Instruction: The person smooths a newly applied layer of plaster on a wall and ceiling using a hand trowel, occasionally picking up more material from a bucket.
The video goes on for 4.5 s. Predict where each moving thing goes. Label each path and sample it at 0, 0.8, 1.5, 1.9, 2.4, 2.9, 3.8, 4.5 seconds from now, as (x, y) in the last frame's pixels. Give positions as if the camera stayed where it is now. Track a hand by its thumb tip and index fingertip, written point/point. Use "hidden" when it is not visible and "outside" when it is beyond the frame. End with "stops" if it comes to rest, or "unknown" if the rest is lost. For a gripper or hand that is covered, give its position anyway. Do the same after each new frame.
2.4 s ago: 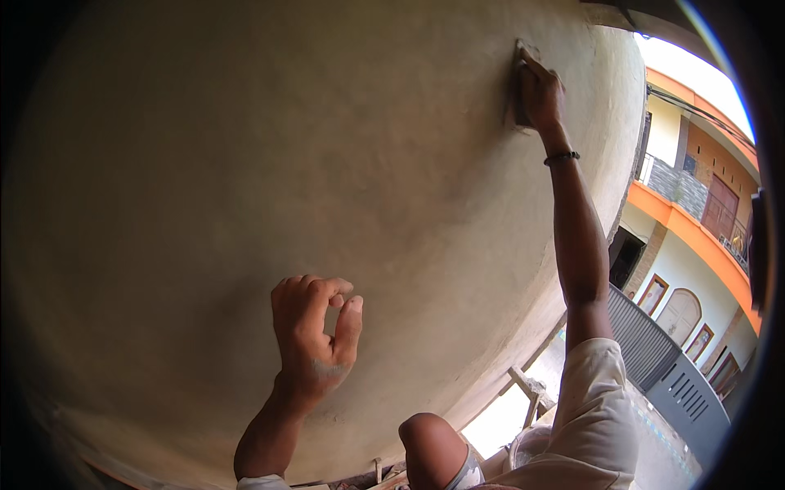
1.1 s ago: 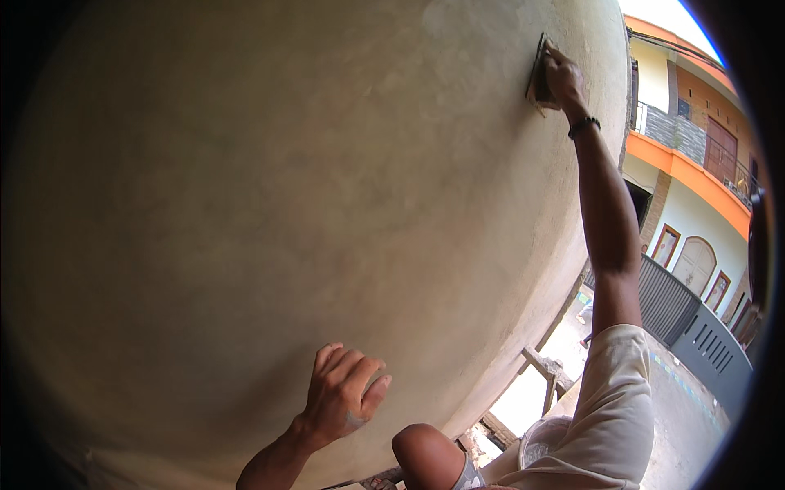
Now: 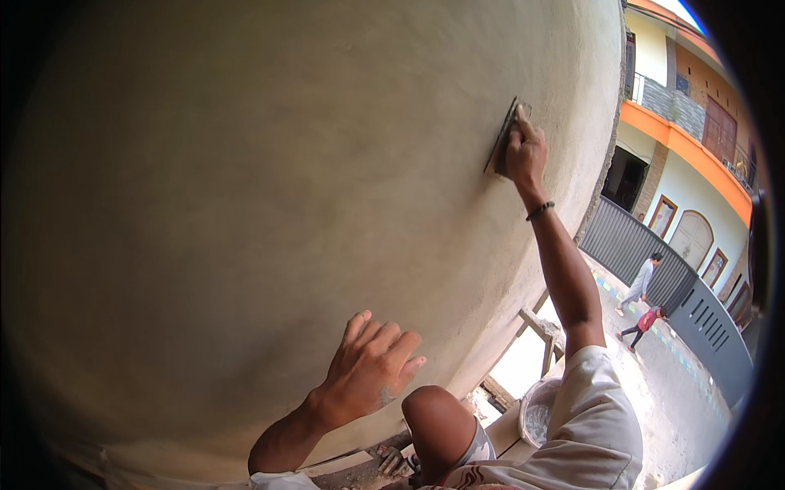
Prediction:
rectangular plastering trowel: (505, 138) outside outside (468, 59) (501, 63) (507, 40) (535, 55) (488, 28)
left hand: (417, 362)/(412, 343) (400, 353)/(393, 337) (386, 353)/(378, 341) (394, 359)/(384, 348) (407, 364)/(397, 352) (408, 370)/(402, 358) (409, 360)/(401, 352) (412, 370)/(404, 360)
right hand: (515, 130)/(519, 107) outside outside (472, 46)/(459, 24) (509, 49)/(503, 30) (515, 26)/(508, 7) (540, 37)/(539, 26) (491, 11)/outside

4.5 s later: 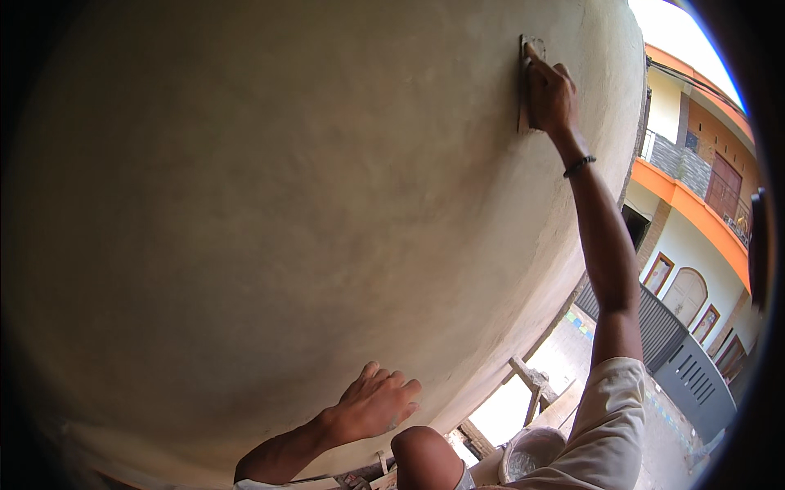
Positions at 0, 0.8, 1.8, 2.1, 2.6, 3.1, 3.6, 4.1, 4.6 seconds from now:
rectangular plastering trowel: (529, 83) (531, 78) (491, 59) (483, 205) (493, 172) (517, 178) (450, 239) (405, 274) (461, 313)
left hand: (413, 408)/(405, 398) (432, 415)/(424, 401) (414, 415)/(408, 400) (411, 408)/(405, 394) (417, 424)/(412, 411) (341, 440)/(331, 430) (271, 430)/(265, 420) (254, 428)/(251, 417) (249, 438)/(247, 426)
right hand: (534, 67)/(527, 48) (534, 57)/(528, 40) (470, 36)/(458, 19) (485, 210)/(474, 189) (494, 171)/(486, 149) (524, 169)/(523, 146) (450, 252)/(434, 233) (408, 287)/(385, 275) (472, 311)/(479, 291)

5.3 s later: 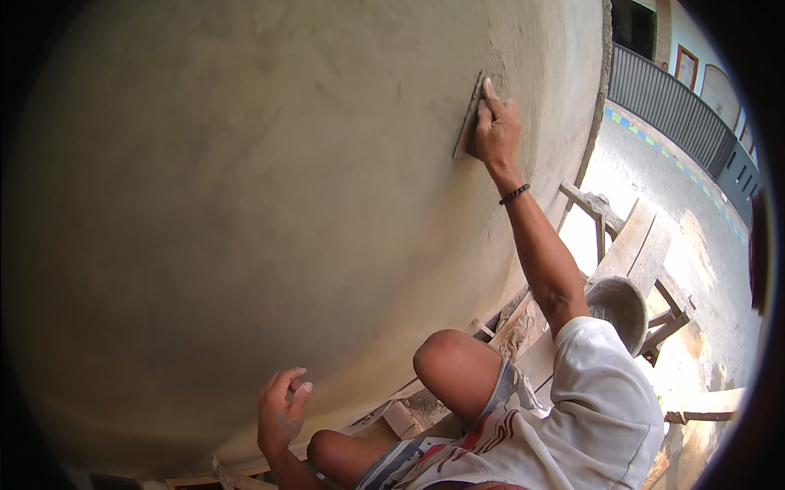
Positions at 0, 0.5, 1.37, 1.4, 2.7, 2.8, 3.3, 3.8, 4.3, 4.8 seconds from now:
rectangular plastering trowel: (477, 116) (432, 148) (410, 110) (422, 68) (348, 78) outside outside outside outside hidden
left hand: (306, 389)/(302, 375) (336, 372)/(330, 357) (355, 352)/(348, 329) (351, 349)/(343, 326) (351, 352)/(342, 333) (351, 347)/(341, 327) (348, 346)/(339, 325) (347, 361)/(334, 338) (334, 359)/(323, 334) (337, 335)/(327, 317)
right hand: (470, 118)/(468, 91) (442, 130)/(427, 102) (423, 93)/(402, 66) (431, 63)/(411, 36) (359, 62)/(318, 43) outside outside outside unknown

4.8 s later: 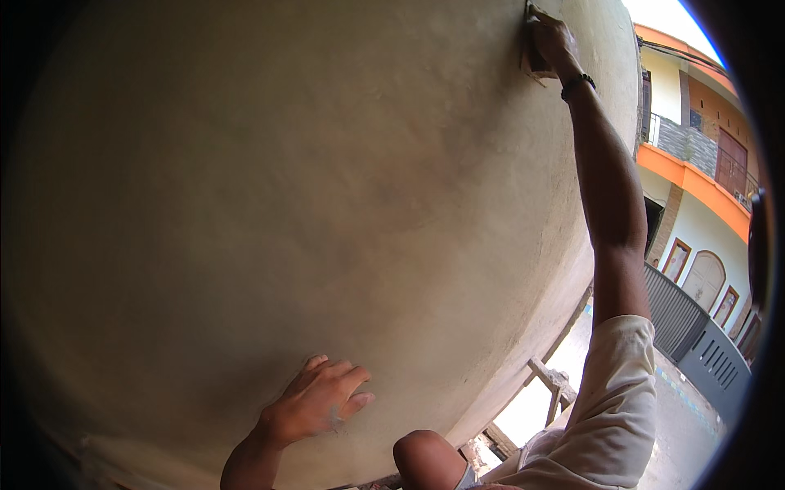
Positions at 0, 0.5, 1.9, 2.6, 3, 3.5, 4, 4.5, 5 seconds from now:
rectangular plastering trowel: (535, 43) (412, 98) (457, 257) (295, 397) outside outside outside outside outside
left hand: (370, 399)/(361, 383) (373, 403)/(365, 387) (354, 408)/(347, 390) unknown
right hand: (533, 27)/(528, 14) (426, 86)/(405, 56) (456, 263)/(456, 235) (299, 393)/(288, 365) outside unknown

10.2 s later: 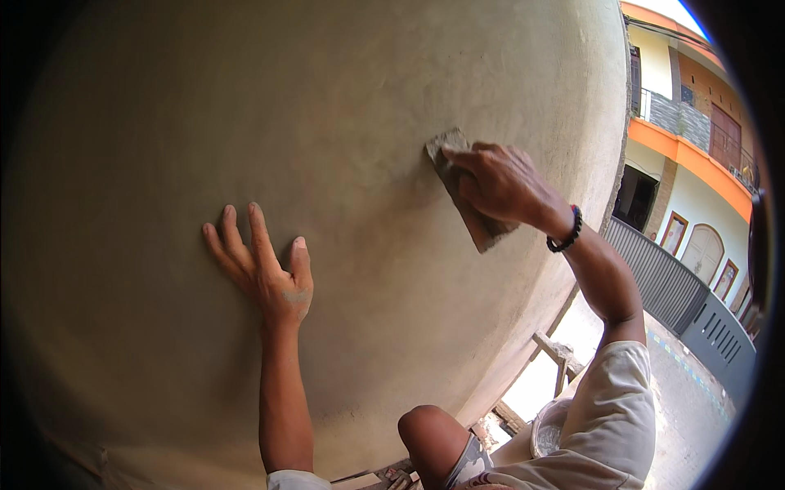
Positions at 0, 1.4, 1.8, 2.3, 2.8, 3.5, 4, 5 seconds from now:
rectangular plastering trowel: (470, 191) (528, 203) (515, 88) (533, 55) (516, 125) (513, 121) (546, 49) (542, 50)
right hand: (475, 173)/(454, 150) (532, 174)/(516, 151) (514, 79)/(505, 61) (532, 52)/(527, 31) (523, 126)/(517, 102) (524, 102)/(519, 81) (541, 37)/(537, 26) (536, 28)/(533, 18)

